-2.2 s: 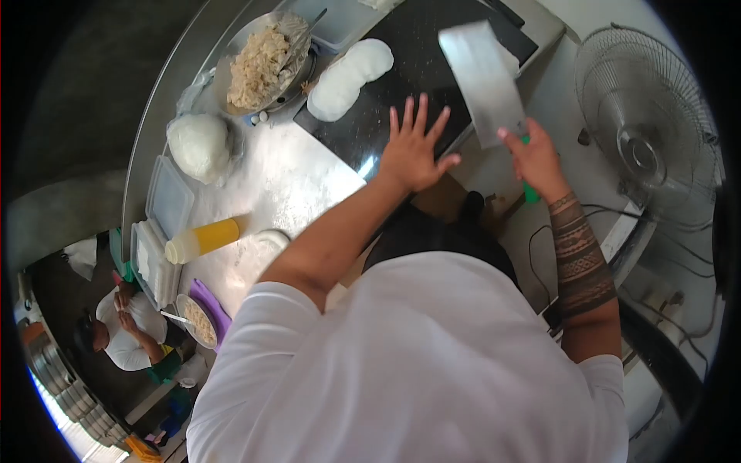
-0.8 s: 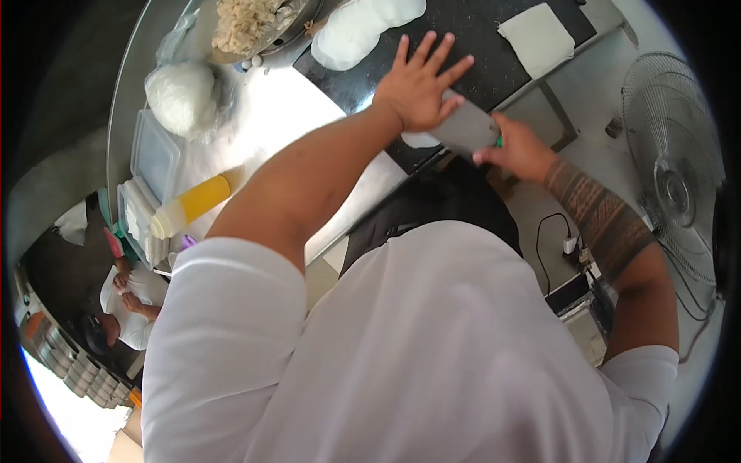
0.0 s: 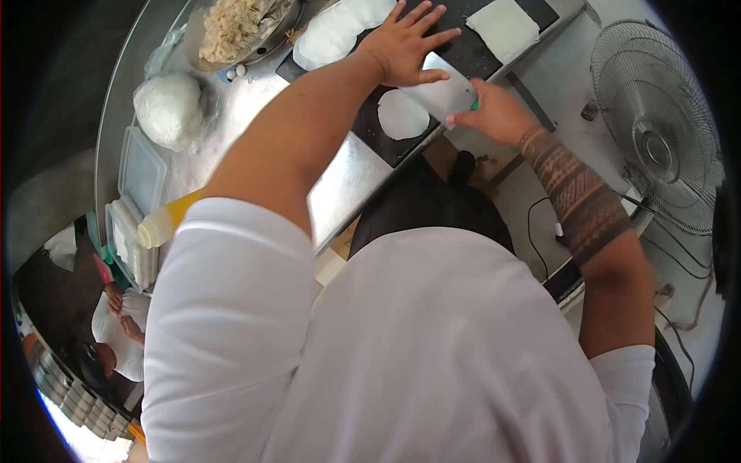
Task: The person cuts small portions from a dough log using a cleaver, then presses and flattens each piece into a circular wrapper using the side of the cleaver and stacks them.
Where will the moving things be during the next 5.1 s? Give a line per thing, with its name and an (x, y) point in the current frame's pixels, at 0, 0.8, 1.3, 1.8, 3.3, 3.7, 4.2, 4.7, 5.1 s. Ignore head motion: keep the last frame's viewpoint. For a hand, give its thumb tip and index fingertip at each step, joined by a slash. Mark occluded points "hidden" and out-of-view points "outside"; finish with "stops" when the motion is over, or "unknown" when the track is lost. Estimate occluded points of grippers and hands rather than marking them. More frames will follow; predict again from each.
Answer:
cleaver with green handle: (442, 93) (437, 140) (442, 95) (459, 83) (426, 73) (434, 131) (483, 140) (483, 137) (380, 134)
small white dough piece: (403, 113) (403, 113) (403, 113) (403, 113) (411, 114) (381, 126) outside (381, 2) (381, 2)
left hand: (445, 80)/(460, 32) (442, 132)/(470, 89) (441, 83)/(463, 35) (457, 56)/(464, 15) (399, 92)/(389, 91) (365, 103)/(358, 93) outside (329, 77)/(323, 78) (321, 217)/(322, 219)
right hand: (451, 122)/(465, 97) (445, 169)/(454, 141) (447, 134)/(458, 106) (475, 110)/(482, 90) (456, 109)/(469, 90) (471, 165)/(478, 144) (506, 184)/(512, 169) (500, 186)/(507, 168) (420, 171)/(424, 151)

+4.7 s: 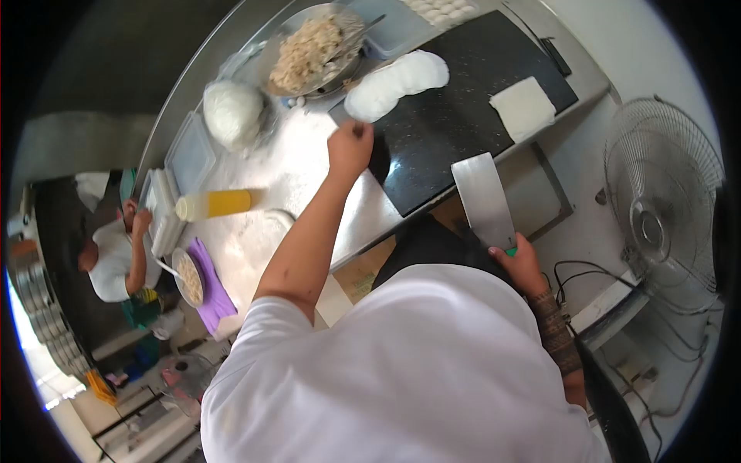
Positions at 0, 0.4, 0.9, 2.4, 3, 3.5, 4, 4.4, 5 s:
cleaver with green handle: (485, 205) (398, 186) (265, 232) (549, 97) (454, 178) (450, 201) (443, 212) (457, 164) (462, 163)
left hand: (368, 128)/(364, 128) (334, 243)/(334, 246) (295, 234)/(283, 235) (472, 195)/(472, 146) (444, 132)/(426, 84) (462, 187)/(476, 148) (448, 206)/(476, 171) (459, 151)/(480, 117) (465, 156)/(490, 116)
right hand: (491, 250)/(502, 236) (423, 224)/(431, 208) (300, 225)/(296, 219) (547, 123)/(544, 134) (466, 215)/(472, 204) (459, 228)/(470, 210) (447, 240)/(462, 217) (459, 194)/(476, 174) (461, 195)/(478, 174)

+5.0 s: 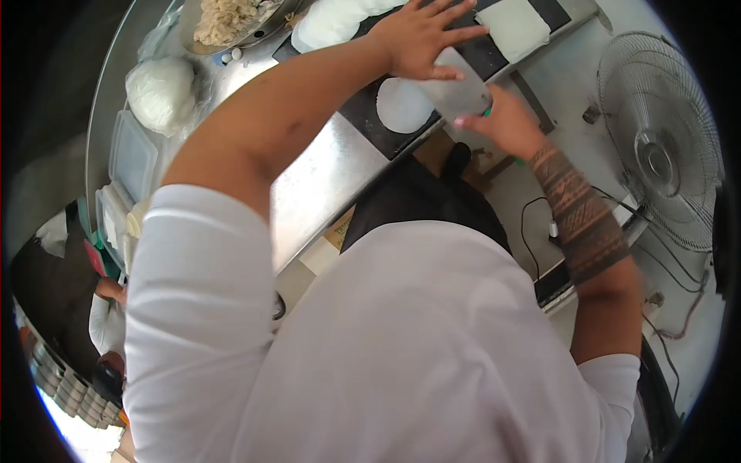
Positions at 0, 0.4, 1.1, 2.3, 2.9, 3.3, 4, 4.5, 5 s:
cleaver with green handle: (455, 89) (460, 102) (465, 83) (451, 135) (546, 47) (501, 39) (411, 65) stops
white dough log: (243, 194) (243, 194) (243, 194) (243, 194) (243, 194) (243, 194) (291, 173) (307, 188) (320, 200)
small white dough piece: (404, 105) (404, 105) (404, 105) outside outside stops
left hand: (458, 81)/(485, 34) (463, 84)/(487, 45) (466, 60)/(478, 18) outside (334, 76)/(328, 70) (261, 197)/(239, 211) (296, 183)/(270, 164) (365, 171)/(320, 146) (374, 179)/(334, 158)
right hand: (459, 126)/(471, 99) (466, 128)/(477, 106) (477, 110)/(487, 88) (476, 181)/(484, 156) (580, 96)/(582, 90) (526, 92)/(528, 83) (480, 79)/(454, 61) stops

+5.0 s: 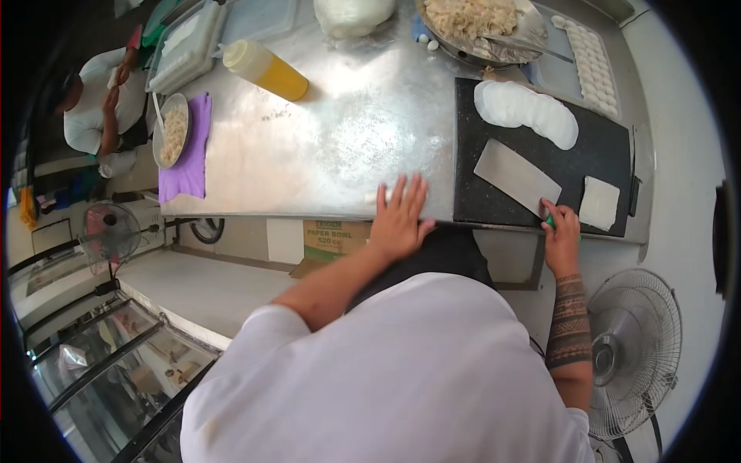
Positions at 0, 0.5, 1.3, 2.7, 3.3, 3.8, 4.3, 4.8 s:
cleaver with green handle: (520, 178) (519, 177) (508, 193) (514, 210) (560, 252) (588, 225) (488, 226) (511, 222)
white dough log: (377, 198) (401, 123) (374, 122) stops
small white dough piece: hidden hidden hidden (435, 169) hidden hidden hidden (517, 205)
left hand: (432, 222)/(424, 182) (404, 92)/(376, 62) (333, 94)/(326, 86) (437, 171)/(442, 156) (527, 245)/(564, 215) (523, 255)/(555, 223) (507, 222)/(541, 202) (532, 213)/(562, 199)
right hand: (547, 225)/(545, 201) (548, 224)/(546, 198) (525, 253)/(531, 227) (498, 247)/(501, 247) (545, 280)/(546, 280) (575, 240)/(568, 245) (482, 252)/(494, 237) (505, 243)/(523, 231)

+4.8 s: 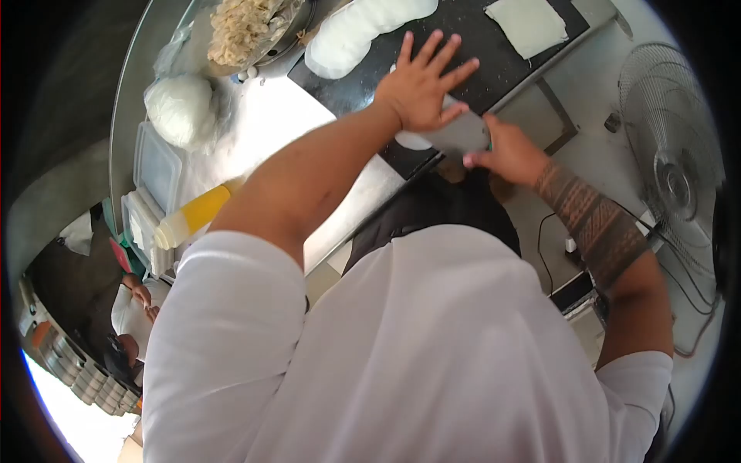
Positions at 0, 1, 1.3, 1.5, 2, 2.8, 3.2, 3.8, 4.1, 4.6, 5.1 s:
cleaver with green handle: (455, 134) (464, 149) (461, 100) (457, 152) (457, 143) (481, 132) (481, 90) (434, 120) (457, 153) (481, 160) (292, 161)
small white dough piece: (412, 140) (412, 140) (412, 140) (412, 140) (412, 140) (412, 140) (412, 140) (413, 131) (466, 48) outside outside
left hand: (465, 107)/(477, 63) (468, 145)/(499, 103) (460, 89)/(482, 37) (465, 143)/(500, 103) (462, 131)/(495, 92) (493, 119)/(525, 82) (468, 58)/(452, 30) (409, 104)/(408, 89) (448, 27)/outside (361, 33)/(356, 19) (298, 186)/(277, 188)
right hand: (468, 157)/(481, 125) (469, 183)/(481, 150) (469, 132)/(487, 103) (463, 179)/(478, 149) (463, 179)/(475, 145) (484, 166)/(496, 138) (499, 134)/(514, 116) (449, 159)/(466, 135) (484, 194)/(496, 171) (513, 212)/(515, 189) (358, 172)/(350, 157)

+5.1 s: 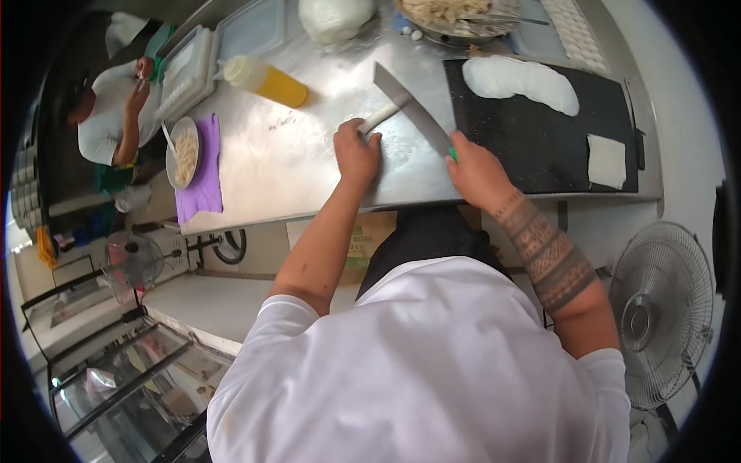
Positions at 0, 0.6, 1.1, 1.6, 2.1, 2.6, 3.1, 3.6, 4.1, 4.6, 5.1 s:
cleaver with green handle: (413, 110) (353, 106) (548, 210) (639, 185) (547, 188) (514, 215) (510, 200) (536, 178) (544, 178) (549, 187) (516, 228)
small white dough piece: hidden (354, 123) (494, 174) (499, 171) (504, 168) (504, 168) (504, 168) (504, 168) (504, 168) (504, 168) (497, 170)
left hand: (376, 136)/(362, 122) (358, 126)/(351, 118) (493, 177)/(497, 172) (534, 216)/(555, 176) (549, 149)/(547, 106) (525, 205)/(551, 184) (518, 189)/(552, 174) (542, 170)/(576, 150) (546, 172)/(584, 154) (556, 181)/(591, 163) (521, 167)/(510, 152)
right hand: (454, 158)/(455, 144) (398, 139)/(397, 132) (529, 245)/(525, 247) (627, 208)/(618, 217) (544, 227)/(548, 222) (512, 240)/(521, 230) (505, 227)/(517, 215) (530, 201)/(544, 191) (535, 202)/(549, 194) (544, 205)/(555, 198) (529, 263)/(539, 255)

